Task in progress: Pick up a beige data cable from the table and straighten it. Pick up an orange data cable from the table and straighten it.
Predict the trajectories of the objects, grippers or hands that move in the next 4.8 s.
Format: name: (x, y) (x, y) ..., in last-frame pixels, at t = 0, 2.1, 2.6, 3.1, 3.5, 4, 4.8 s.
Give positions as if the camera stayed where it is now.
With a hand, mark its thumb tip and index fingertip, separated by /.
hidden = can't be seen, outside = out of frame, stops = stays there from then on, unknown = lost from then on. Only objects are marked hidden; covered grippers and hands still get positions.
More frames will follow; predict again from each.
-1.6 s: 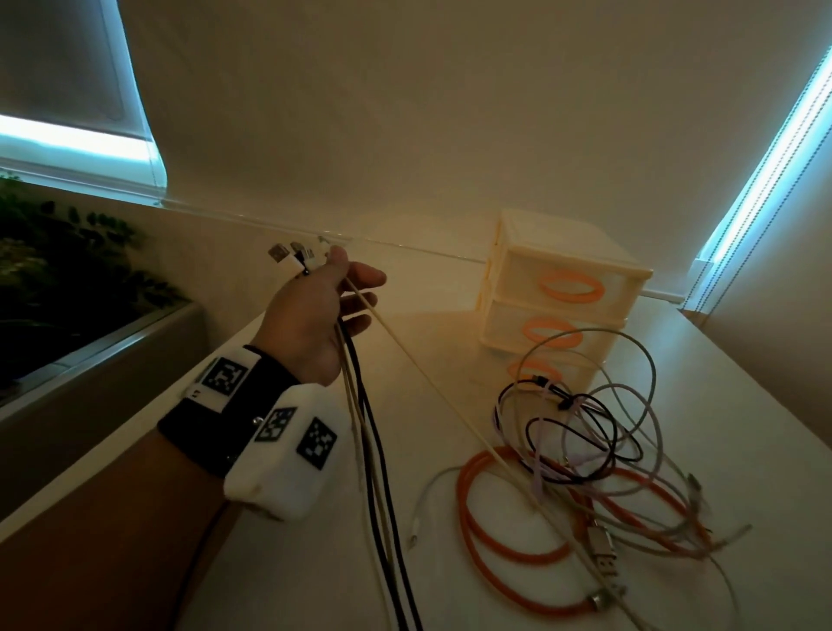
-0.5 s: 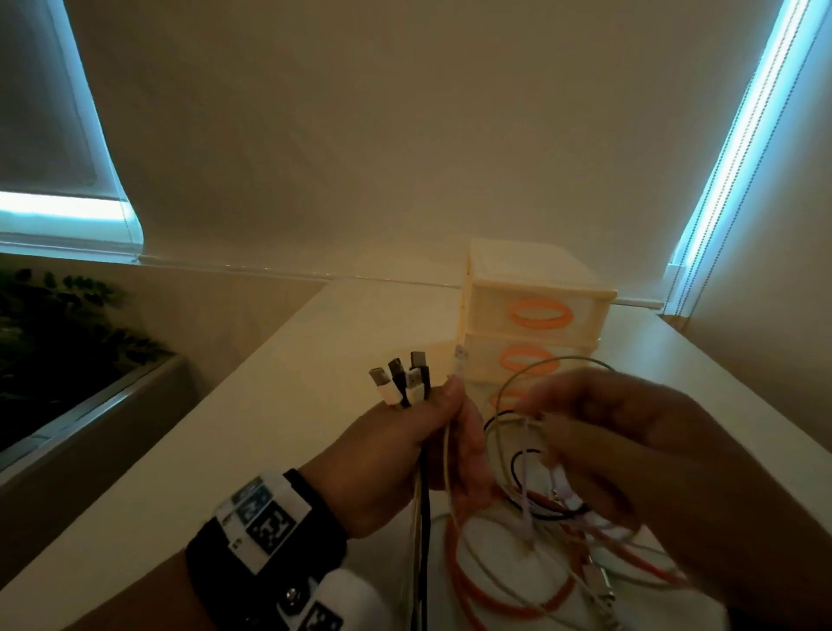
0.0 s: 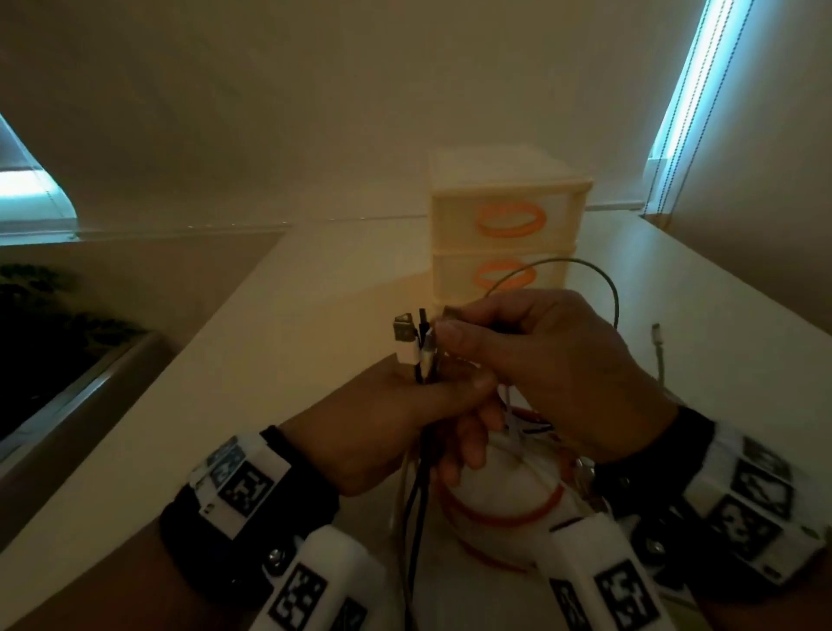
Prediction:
bundle of black and light data cables: (421, 449) hidden hidden hidden (309, 416) (306, 421) (309, 423)

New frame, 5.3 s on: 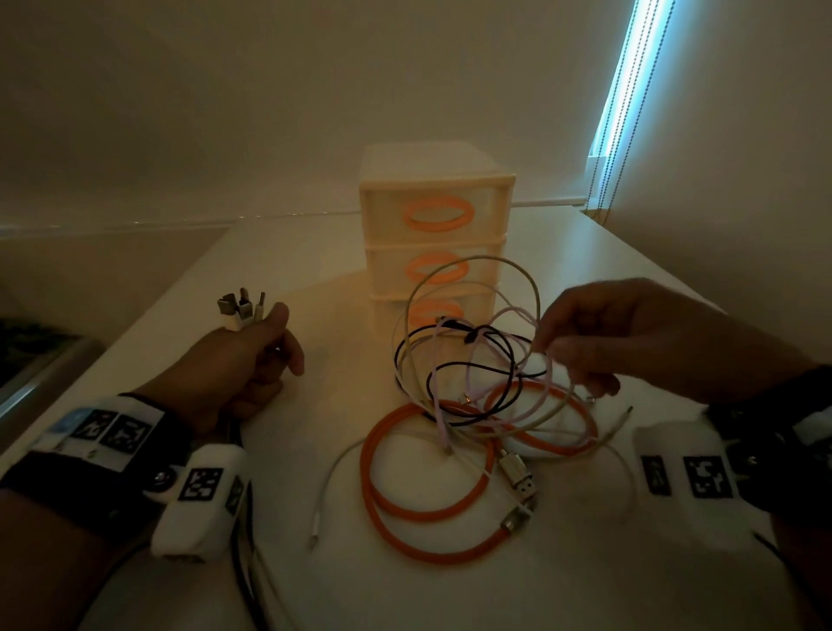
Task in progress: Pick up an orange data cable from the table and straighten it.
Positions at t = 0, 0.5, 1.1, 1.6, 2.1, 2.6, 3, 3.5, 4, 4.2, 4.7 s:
bundle of black and light data cables: (231, 429) (231, 429) (232, 429) (309, 431) (285, 425) (236, 410) (247, 438) (263, 440) (272, 458) (289, 458) (324, 467)
orange data cable: (439, 479) (439, 479) (439, 479) (439, 479) (439, 479) (439, 479) (439, 479) (439, 479) (439, 479) (439, 479) (464, 460)
tangle of black, pink and light cables: (468, 368) (480, 371) (486, 362) (475, 366) (487, 360) (515, 344) (509, 356) (515, 367) (521, 364) (521, 364) (490, 353)
left hand: (285, 302)/(299, 365) (288, 304)/(300, 366) (290, 306)/(301, 366) (389, 326)/(396, 370) (334, 331)/(332, 358) (271, 317)/(276, 339) (320, 346)/(326, 386) (337, 326)/(331, 374) (362, 364)/(374, 403) (385, 366)/(395, 400) (431, 396)/(403, 414)
right hand: (553, 356)/(535, 355) (535, 422)/(517, 398) (520, 389)/(511, 365) (496, 399)/(511, 386) (537, 382)/(545, 374) (580, 328)/(588, 332) (595, 330)/(590, 312) (576, 398)/(580, 396) (606, 311)/(616, 309) (530, 418)/(532, 417) (503, 387)/(481, 374)

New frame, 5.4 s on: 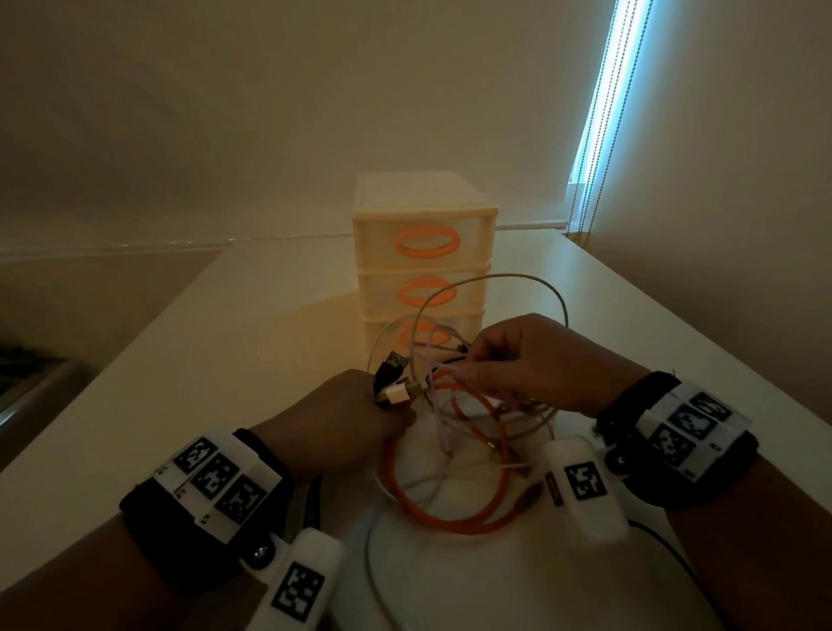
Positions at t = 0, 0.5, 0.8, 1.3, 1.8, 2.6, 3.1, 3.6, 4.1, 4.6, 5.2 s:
bundle of black and light data cables: (312, 488) (278, 455) (267, 449) (269, 458) (266, 457) (264, 454) (266, 456) (267, 457) (268, 459) (288, 437) (293, 426)
orange data cable: (449, 462) (415, 419) (402, 406) (387, 419) (377, 417) (390, 405) (379, 398) (374, 398) (372, 397) (344, 393) (329, 394)
tangle of black, pink and light cables: (478, 375) (491, 380) (490, 366) (473, 385) (474, 383) (489, 357) (475, 355) (469, 362) (471, 355) (458, 347) (479, 362)
left hand: (411, 406)/(386, 428) (357, 359)/(336, 385) (334, 349)/(326, 379) (334, 362)/(321, 390) (326, 356)/(315, 384) (319, 357)/(310, 388) (313, 361)/(297, 389) (313, 363)/(298, 392) (314, 364)/(306, 394) (319, 297)/(339, 294) (323, 296)/(331, 316)
right hand: (457, 371)/(471, 382) (483, 369)/(495, 388) (512, 341)/(507, 354) (481, 381)/(467, 388) (496, 451)/(475, 396) (499, 352)/(520, 334) (508, 339)/(524, 320) (520, 365)/(519, 353) (516, 318)/(514, 322) (452, 305)/(464, 291) (491, 331)/(483, 321)

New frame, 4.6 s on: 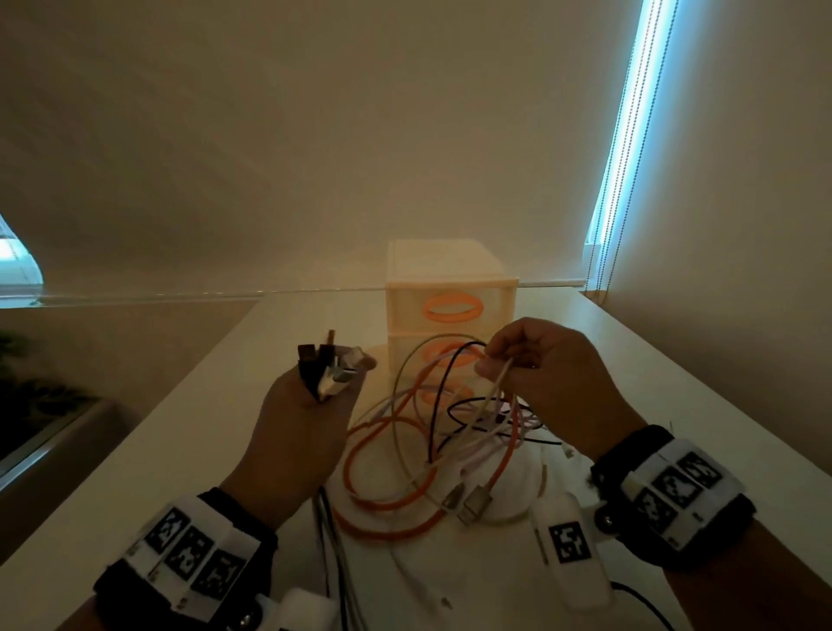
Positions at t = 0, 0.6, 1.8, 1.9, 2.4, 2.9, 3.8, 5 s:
bundle of black and light data cables: (321, 494) (325, 483) (350, 512) (342, 505) (332, 501) (322, 481) (279, 432) (286, 430)
orange data cable: (397, 468) (389, 462) (439, 482) (449, 490) (416, 495) (401, 473) (380, 466) (395, 437)
tangle of black, pink and light cables: (484, 414) (504, 426) (520, 400) stops
left hand: (356, 360)/(374, 357) (358, 358)/(364, 377) (387, 393)/(404, 426) (364, 376)/(399, 410) (373, 379)/(412, 386) (322, 348)/(348, 394) (271, 327)/(301, 364) (280, 329)/(282, 369)
right hand: (476, 370)/(488, 357) (513, 394)/(505, 384) (468, 338)/(433, 347) (505, 323)/(480, 324) (381, 442)/(379, 495) (401, 432)/(378, 451) (385, 458)/(362, 477) (394, 431)/(425, 455)

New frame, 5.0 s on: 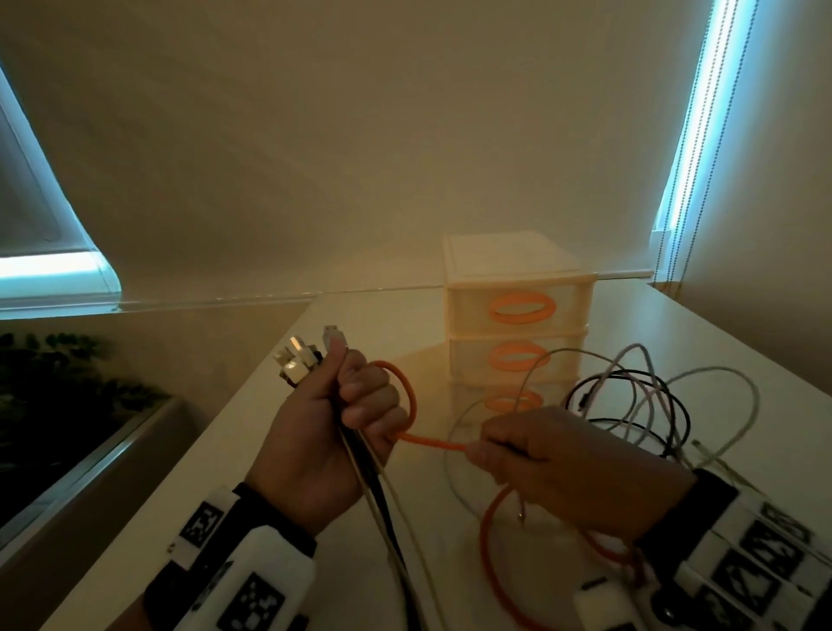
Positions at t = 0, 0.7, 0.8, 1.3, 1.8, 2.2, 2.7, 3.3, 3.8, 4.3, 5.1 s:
bundle of black and light data cables: (354, 442) (368, 480) (368, 492) (353, 450) (316, 431) (301, 430) (311, 445) (317, 460) (308, 464) (304, 464) (337, 456)
orange data cable: (468, 451) (477, 420) (470, 426) (448, 451) (469, 419) (487, 376) (482, 472) (454, 511) (491, 403) (495, 399) (469, 532)
tangle of black, pink and light cables: (630, 410) (630, 410) (630, 410) (630, 410) (563, 437) (536, 422) (533, 466) (533, 466) (525, 426) (531, 427) (619, 477)
left hand: (344, 335)/(349, 378) (415, 382)/(391, 439) (437, 404)/(406, 463) (338, 345)/(353, 379) (287, 328)/(299, 358) (258, 341)/(281, 363) (256, 343)/(277, 366) (267, 348)/(289, 371) (258, 364)/(273, 382) (253, 365)/(268, 382) (318, 335)/(332, 374)
right hand: (467, 445)/(500, 471) (476, 384)/(498, 416) (459, 387)/(480, 414) (444, 466)/(431, 457) (525, 459)/(522, 418) (577, 358)/(556, 323) (628, 382)/(582, 353) outside (683, 329)/(681, 352) (704, 285)/(710, 318) (629, 381)/(690, 384)

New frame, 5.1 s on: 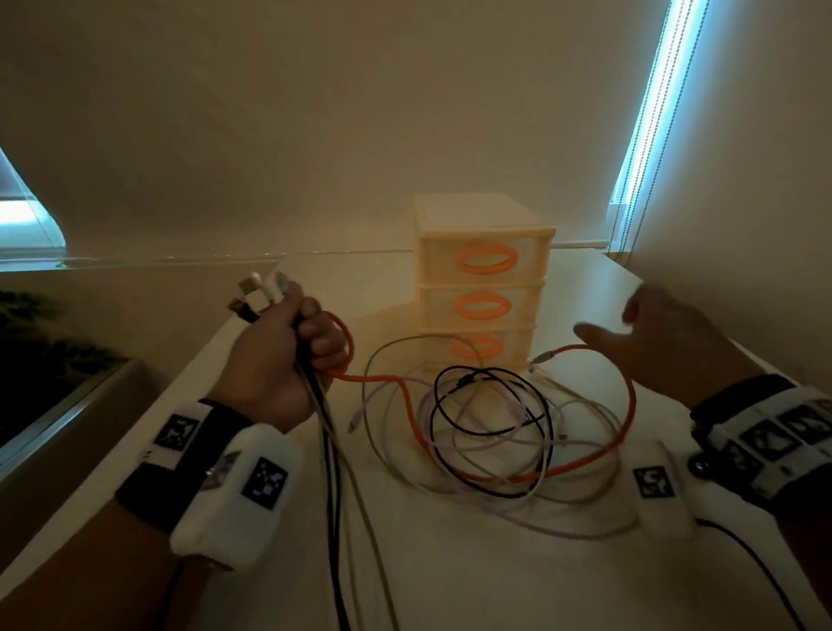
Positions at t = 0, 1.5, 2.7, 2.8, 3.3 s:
bundle of black and light data cables: (315, 390) (337, 386) (357, 392) (337, 386) (323, 386)
orange data cable: (435, 453) (382, 377) (396, 362) (374, 359) (364, 365)
left hand: (295, 278)/(310, 314) (319, 277)/(332, 323) (363, 298)/(374, 346) (327, 284)/(341, 327) (310, 281)/(310, 317)
right hand: (579, 325)/(629, 327) (419, 394)/(415, 422) (423, 379)/(409, 387) (414, 421)/(407, 435) (444, 384)/(442, 396)

